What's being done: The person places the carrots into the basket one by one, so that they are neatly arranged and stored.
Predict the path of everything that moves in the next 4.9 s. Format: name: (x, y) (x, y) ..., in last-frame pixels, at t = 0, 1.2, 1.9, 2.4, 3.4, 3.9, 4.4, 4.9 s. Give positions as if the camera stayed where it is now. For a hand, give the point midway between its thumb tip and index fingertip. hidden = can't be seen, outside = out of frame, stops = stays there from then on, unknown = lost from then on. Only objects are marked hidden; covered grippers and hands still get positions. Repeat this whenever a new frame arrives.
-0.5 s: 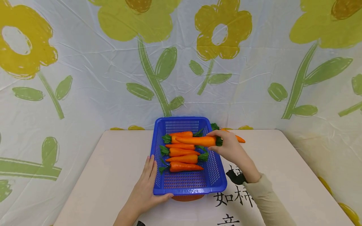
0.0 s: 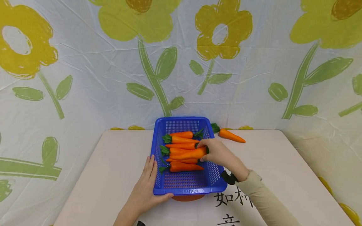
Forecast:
orange toy carrot with green leaves: (191, 154) (188, 170) (188, 174) (184, 174) (184, 182) stops
right hand: (200, 155) (197, 170) (194, 175) (191, 175) (193, 165) (202, 151) (223, 132) (243, 127)

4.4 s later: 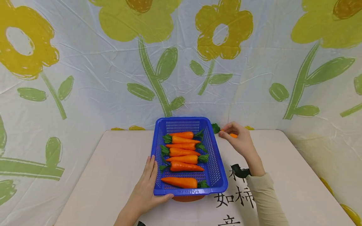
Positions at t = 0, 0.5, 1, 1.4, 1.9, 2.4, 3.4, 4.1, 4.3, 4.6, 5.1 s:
orange toy carrot with green leaves: (232, 136) (232, 136) (232, 136) (232, 136) (229, 137) (231, 135) (234, 127) (227, 121) (221, 123) (205, 128) (189, 150)
right hand: (223, 132) (244, 127) (245, 132) (241, 138) (240, 142) (241, 140) (246, 133) (238, 129) (233, 130) (219, 136) (204, 157)

